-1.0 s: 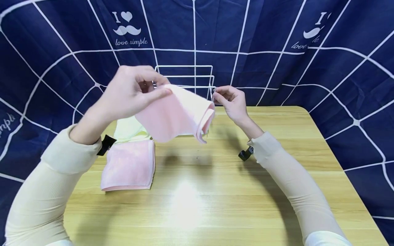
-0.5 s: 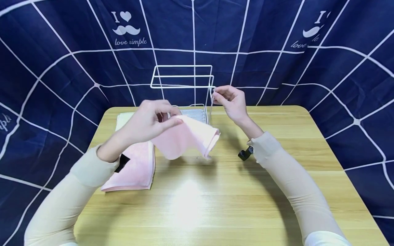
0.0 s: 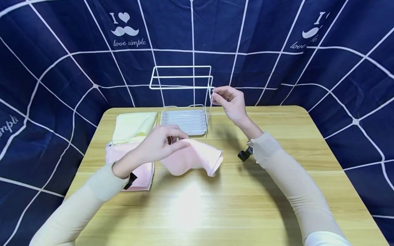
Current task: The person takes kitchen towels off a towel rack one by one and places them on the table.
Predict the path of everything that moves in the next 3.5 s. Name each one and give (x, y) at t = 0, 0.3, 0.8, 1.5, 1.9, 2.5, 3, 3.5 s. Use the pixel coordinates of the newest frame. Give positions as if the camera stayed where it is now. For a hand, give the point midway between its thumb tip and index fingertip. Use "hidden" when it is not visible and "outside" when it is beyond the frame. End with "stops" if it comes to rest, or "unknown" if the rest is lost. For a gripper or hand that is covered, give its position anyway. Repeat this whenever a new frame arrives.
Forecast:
pink folded kitchen towel: (189, 156) (191, 167) (192, 185) (188, 175) (186, 168) (186, 164) stops
left hand: (194, 144) (194, 155) (194, 173) (193, 155) (191, 147) (190, 143) (190, 142) (186, 139)

